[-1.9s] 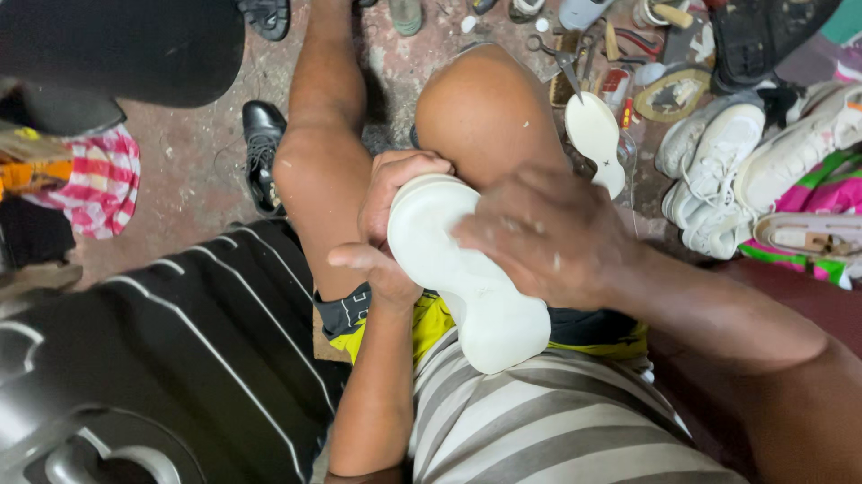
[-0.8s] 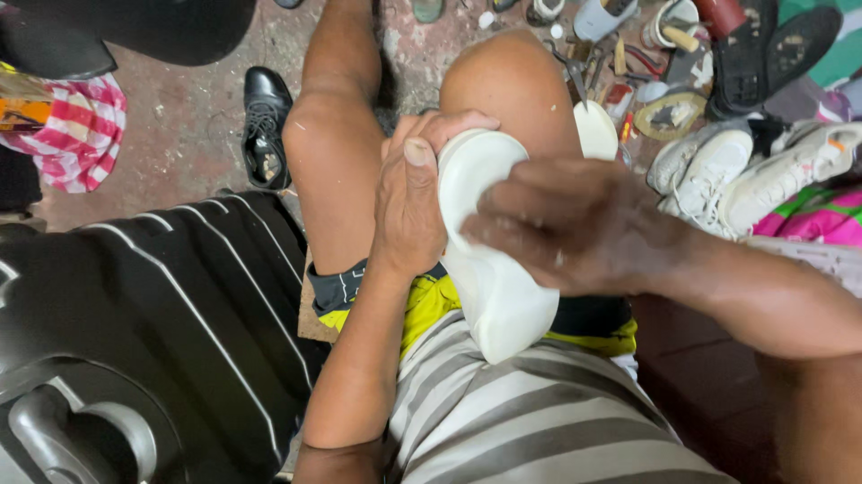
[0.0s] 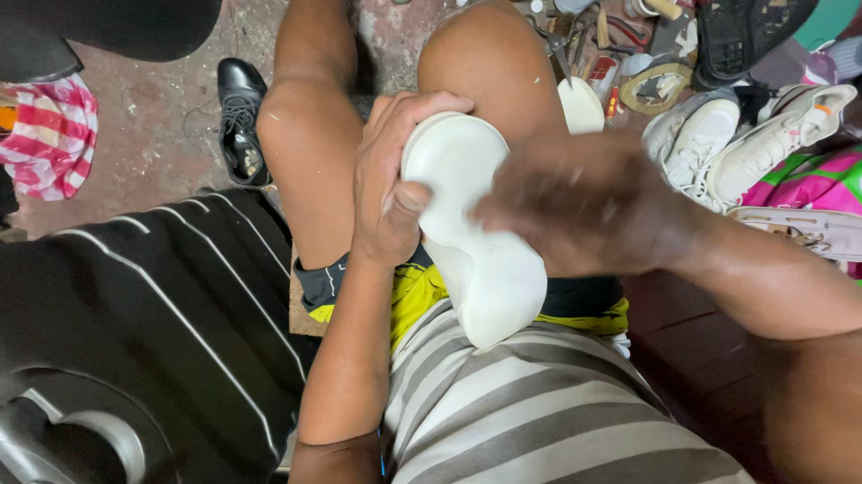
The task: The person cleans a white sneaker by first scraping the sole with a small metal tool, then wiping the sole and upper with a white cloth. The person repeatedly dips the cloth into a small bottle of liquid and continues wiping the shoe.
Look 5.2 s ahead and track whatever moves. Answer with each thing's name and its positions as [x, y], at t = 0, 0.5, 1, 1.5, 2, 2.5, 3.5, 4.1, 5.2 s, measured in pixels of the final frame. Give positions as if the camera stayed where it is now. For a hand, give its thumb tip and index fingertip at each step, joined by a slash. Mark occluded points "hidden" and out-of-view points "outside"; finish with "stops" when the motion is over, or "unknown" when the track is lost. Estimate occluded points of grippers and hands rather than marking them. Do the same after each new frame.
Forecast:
white sneaker with swoosh logo: [471, 231] [452, 204] [465, 200] [464, 194] [467, 205] [482, 190] [486, 185] [454, 203] [438, 190]
small white cloth: hidden hidden [476, 214] hidden hidden hidden hidden hidden [505, 186]
left hand: [415, 176]/[459, 116] [370, 111]/[416, 73] [356, 108]/[433, 80] [346, 110]/[423, 76] [347, 113]/[425, 75] [372, 119]/[451, 74] [376, 124]/[457, 63] [346, 130]/[421, 88] [319, 82]/[384, 41]
right hand: [500, 225]/[483, 212] [489, 232]/[463, 216] [510, 231]/[472, 208] [509, 211]/[478, 182] [507, 219]/[488, 197] [506, 232]/[485, 213] [485, 224]/[472, 207] [503, 234]/[484, 218] [507, 203]/[500, 186]

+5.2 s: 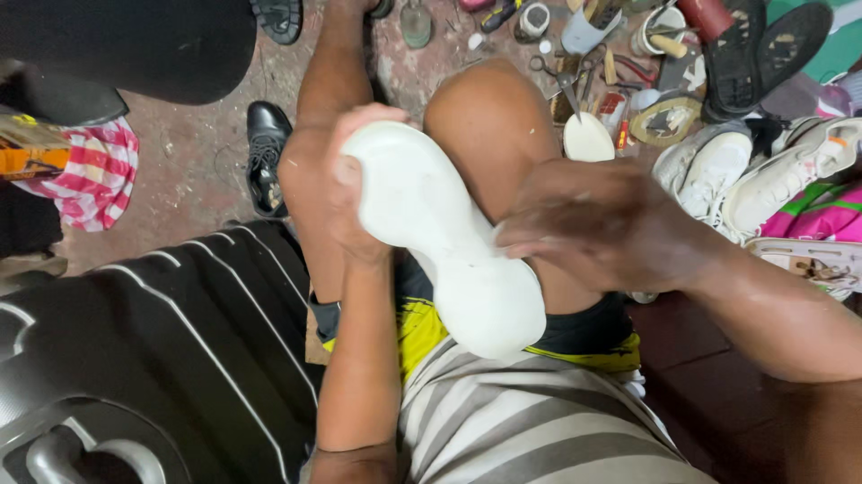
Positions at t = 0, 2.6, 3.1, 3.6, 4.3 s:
white sneaker with swoosh logo: [442, 242] hidden hidden [485, 164] [423, 176]
small white cloth: [501, 239] hidden [523, 257] [543, 195] hidden
right hand: [504, 254]/[497, 241] [546, 263]/[535, 247] [534, 265]/[533, 260] [517, 196]/[524, 180] [482, 232]/[466, 215]

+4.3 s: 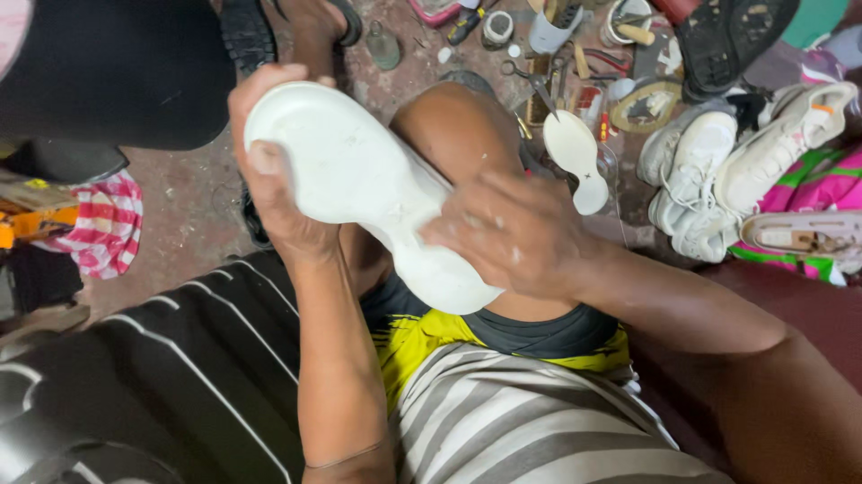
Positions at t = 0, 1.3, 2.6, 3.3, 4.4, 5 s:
white sneaker with swoosh logo: [377, 195] [365, 207] [430, 245] [422, 257] [422, 253] [407, 280]
small white cloth: hidden [545, 213] [508, 202] [468, 215] [440, 267] [424, 223]
left hand: [260, 153]/[295, 81] [210, 299]/[232, 225] [408, 305]/[380, 235] [473, 310]/[373, 207] [478, 312]/[388, 210] [450, 328]/[371, 226]
right hand: [448, 243]/[426, 229] [533, 216]/[536, 212] [485, 204]/[493, 190] [449, 229]/[444, 208] [454, 282]/[439, 259] [408, 247]/[394, 206]

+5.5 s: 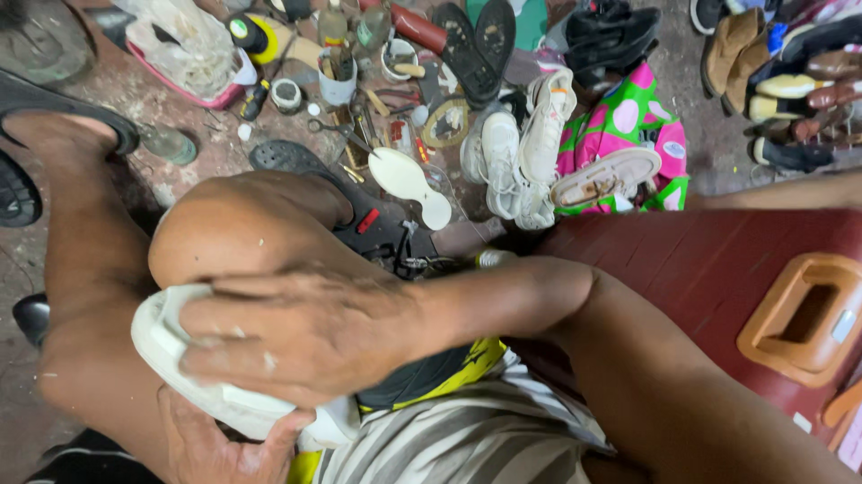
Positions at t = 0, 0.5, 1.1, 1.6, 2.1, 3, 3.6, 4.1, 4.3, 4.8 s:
white sneaker with swoosh logo: [232, 383] [231, 396] [239, 378] [246, 380] [230, 386] [234, 398] [201, 420] [197, 453] [174, 445] [194, 297]
small white cloth: [182, 307] [185, 316] [201, 310] [233, 304] [241, 301] [255, 297] [337, 284] [318, 301] [332, 258] [444, 132]
left hand: [308, 416]/[184, 352] [314, 419]/[189, 358] [317, 409]/[197, 349] [356, 392]/[228, 339] [344, 388]/[218, 329] [359, 387]/[202, 323] [234, 419]/[199, 345] [133, 424]/[205, 323] [115, 421]/[181, 328] [139, 289]/[163, 258]
right hand: [229, 383]/[181, 364] [241, 399]/[182, 378] [275, 403]/[219, 379] [259, 326]/[227, 316] [319, 366]/[268, 372] [242, 317]/[225, 308] [331, 286]/[321, 283] [315, 301]/[306, 298] [332, 262]/[329, 260] [448, 117]/[455, 125]

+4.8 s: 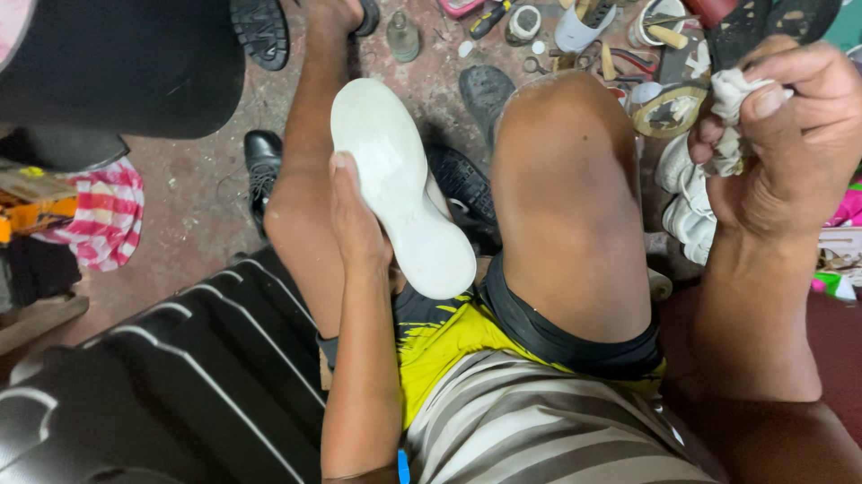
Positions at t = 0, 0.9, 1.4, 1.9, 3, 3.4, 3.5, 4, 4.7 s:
white sneaker with swoosh logo: [400, 191] [442, 126] [455, 120] stops
small white cloth: [734, 114] [576, 86] [539, 79] [540, 82] [471, 48] [471, 61] [470, 57] [492, 39] [522, 74]
small clear glass bottle: [403, 36] [403, 36] [403, 36] [403, 36] [447, 52] [445, 57] [444, 56] [426, 26] [423, 40]
left hand: [340, 161]/[361, 140] [424, 128]/[386, 128] [430, 114]/[383, 104] [420, 71]/[387, 31] [446, 87]/[442, 59] [443, 94]/[435, 68] [441, 94]/[435, 65] [432, 59]/[416, 20] [434, 76]/[407, 34]
right hand: [758, 98]/[751, 110] [588, 36]/[586, 44] [540, 67]/[538, 69] [533, 76]/[531, 80] [465, 47]/[467, 51] [462, 53]/[462, 57] [461, 49]/[461, 54] [489, 32]/[486, 36] [517, 65]/[517, 68]

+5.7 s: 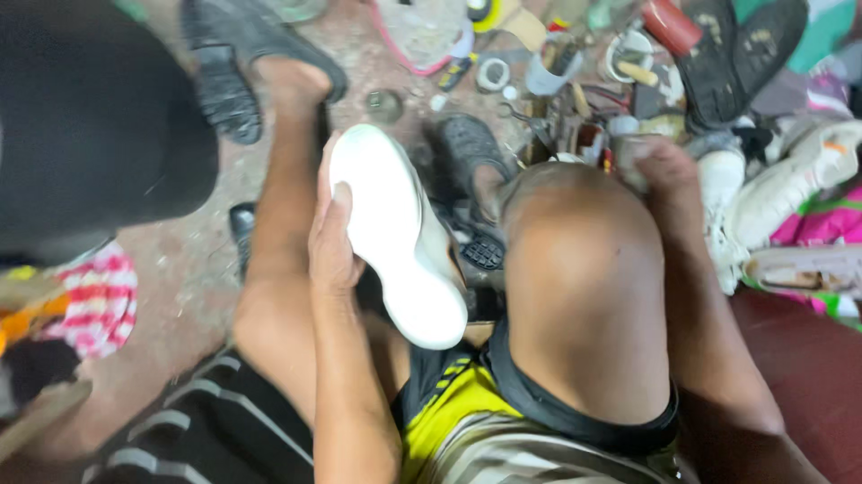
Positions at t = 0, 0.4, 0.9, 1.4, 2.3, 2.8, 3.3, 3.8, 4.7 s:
white sneaker with swoosh logo: [397, 235] [343, 363] [356, 461] [462, 387] [313, 292] [339, 299] stops
small white cloth: [633, 161] [761, 340] [636, 329] [609, 339] [585, 351] [458, 392] [421, 391] hidden hidden
left hand: [346, 192]/[352, 159] [206, 344]/[240, 261] outside/[254, 376] outside/[425, 361] [382, 337]/[300, 251] [374, 347]/[300, 259] [374, 352]/[304, 256] [372, 341]/[313, 247] [365, 345]/[318, 247]
right hand: [643, 153]/[634, 149] [815, 342]/[778, 328] [689, 316]/[661, 290] [643, 347]/[633, 323] [603, 355]/[604, 343] [432, 389]/[430, 389] [445, 390]/[419, 397] [445, 412]/[416, 423] [424, 420]/[408, 424]

